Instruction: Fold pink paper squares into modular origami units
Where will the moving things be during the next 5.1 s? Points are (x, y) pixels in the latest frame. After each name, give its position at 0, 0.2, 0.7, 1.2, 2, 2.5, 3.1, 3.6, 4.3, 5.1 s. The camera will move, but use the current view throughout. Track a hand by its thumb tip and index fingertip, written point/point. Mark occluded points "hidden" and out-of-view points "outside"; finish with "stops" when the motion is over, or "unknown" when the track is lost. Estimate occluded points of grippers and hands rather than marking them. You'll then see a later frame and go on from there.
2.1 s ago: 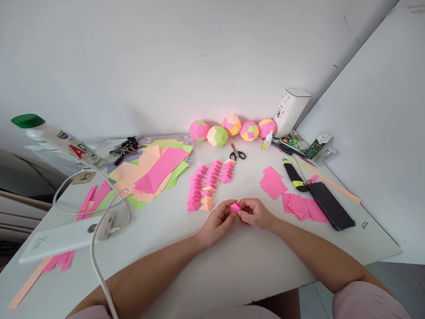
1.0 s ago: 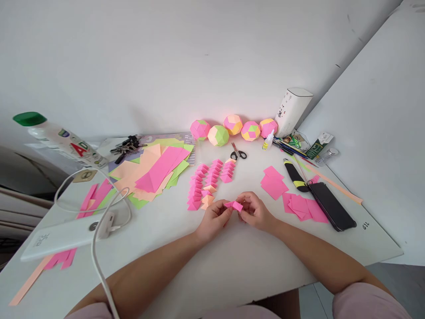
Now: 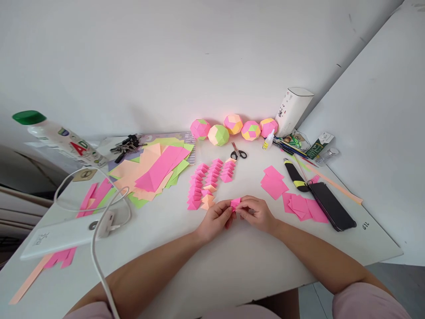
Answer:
folded pink origami unit: (235, 204) (236, 204) (237, 203) (240, 206) (234, 208) (231, 204) (227, 192) (220, 182) stops
pink paper square: (274, 185) (274, 185) (274, 185) (274, 185) (274, 185) (274, 185) (274, 185) (274, 185) (270, 180) (233, 202)
left hand: (235, 206)/(239, 210) (236, 208)/(242, 213) (237, 207)/(235, 215) (238, 212)/(234, 217) (234, 207)/(230, 217) (233, 202)/(233, 204) (246, 243)/(251, 241) (245, 240)/(251, 240) (244, 239)/(252, 241) (231, 199)/(234, 202)
right hand: (238, 210)/(237, 213) (239, 209)/(238, 212) (239, 208)/(244, 200) (242, 214)/(239, 200) (243, 206)/(235, 205) (241, 202)/(243, 205) (238, 192)/(239, 196) (237, 185)/(235, 185) (272, 184)/(273, 179) (240, 209)/(236, 209)

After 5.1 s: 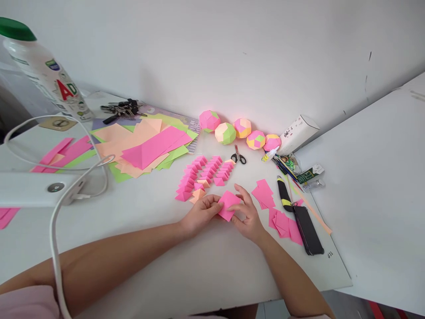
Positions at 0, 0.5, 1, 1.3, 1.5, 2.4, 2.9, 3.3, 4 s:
left hand: (226, 202)/(227, 205) (228, 202)/(221, 208) (229, 210)/(227, 212) (229, 208)/(226, 213) (229, 209)/(226, 213) (229, 211)/(227, 215) (231, 215)/(227, 220) (231, 215)/(225, 223) (229, 213)/(224, 222)
right hand: (230, 214)/(227, 212) (229, 218)/(232, 218) (231, 209)/(232, 210) (232, 208)/(233, 201) (230, 209)/(230, 212) (231, 208)/(235, 219) (231, 209)/(234, 219) (232, 210)/(236, 220) (231, 210)/(233, 218)

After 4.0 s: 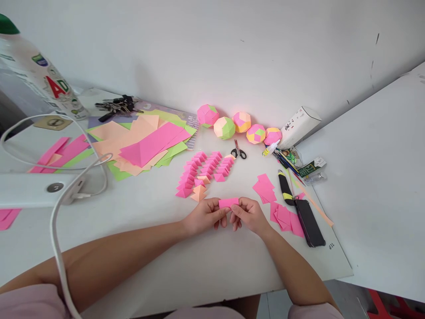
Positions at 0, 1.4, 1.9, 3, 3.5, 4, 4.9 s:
pink paper square: (228, 203) (227, 203) (238, 198) (230, 205) (228, 200) (230, 199) (231, 198)
left hand: (230, 208)/(225, 217) (230, 209)/(225, 216) (224, 197)/(221, 205) (229, 201)/(224, 208) (227, 198)/(225, 204) (230, 207)/(231, 208) (230, 205)/(229, 209)
right hand: (232, 205)/(234, 213) (232, 209)/(230, 207) (239, 203)/(237, 209) (237, 204)/(234, 190) (231, 210)/(226, 213) (232, 206)/(231, 208) (232, 206)/(233, 208)

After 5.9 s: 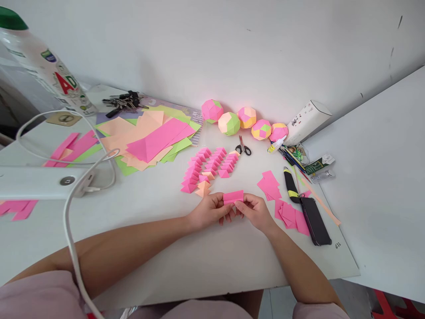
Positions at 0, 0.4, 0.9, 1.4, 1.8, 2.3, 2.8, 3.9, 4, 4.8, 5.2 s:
pink paper square: (233, 198) (233, 202) (232, 197) (247, 193) (237, 197) (238, 202) (238, 202) (234, 201) stops
left hand: (235, 205)/(234, 208) (235, 209)/(233, 212) (235, 204)/(234, 210) (233, 203)/(227, 207) (234, 200)/(220, 198) (234, 202)/(240, 199) (236, 206)/(229, 208) (234, 197)/(234, 208) stops
right hand: (236, 202)/(236, 208) (234, 208)/(230, 208) (241, 202)/(240, 203) (245, 200)/(245, 203) (246, 198)/(250, 198) (243, 201)/(239, 198) (242, 201)/(242, 202) (235, 208)/(234, 209) (236, 207)/(234, 210) (236, 204)/(237, 208) (235, 204)/(238, 209)

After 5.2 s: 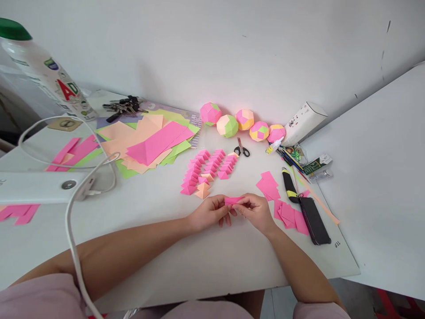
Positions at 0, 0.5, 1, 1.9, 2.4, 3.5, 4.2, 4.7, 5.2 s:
pink paper square: (232, 201) (232, 200) (233, 198) (233, 203) (233, 201) (238, 201) (236, 197) (239, 200) (236, 210)
left hand: (235, 205)/(235, 209) (236, 206)/(235, 210) (234, 203)/(233, 207) (233, 207)/(229, 213) (234, 204)/(227, 213) (234, 204)/(228, 211) (234, 201)/(225, 210) (233, 201)/(225, 206) (235, 208)/(229, 208)
right hand: (234, 205)/(237, 209) (235, 204)/(237, 207) (236, 201)/(235, 206) (234, 208)/(234, 210) (242, 206)/(244, 208) (235, 207)/(233, 206) (246, 201)/(241, 196) (243, 199)/(241, 200) (236, 203)/(239, 207)

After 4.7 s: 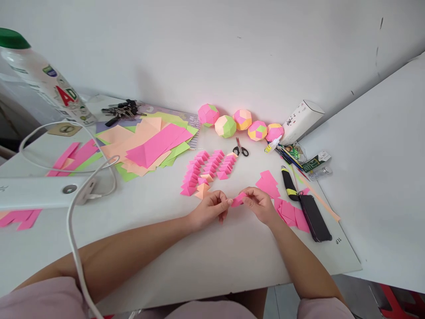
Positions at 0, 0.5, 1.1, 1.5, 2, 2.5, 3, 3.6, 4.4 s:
pink paper square: (239, 199) (236, 210) (233, 208) (233, 205) (232, 208) (232, 207) (234, 205) (234, 208) (236, 209)
left hand: (232, 200)/(225, 205) (235, 207)/(229, 208) (232, 204)/(236, 197) (233, 207)/(240, 204) (234, 207)/(239, 209) (235, 212)/(240, 206) (234, 207)/(237, 203) (233, 205)/(232, 205) (229, 200)/(226, 208)
right hand: (243, 198)/(241, 199) (235, 202)/(239, 206) (237, 203)/(237, 207) (237, 203)/(237, 204) (238, 203)/(237, 203) (238, 201)/(240, 204) (235, 205)/(231, 201) (236, 204)/(233, 204) (237, 203)/(235, 204)

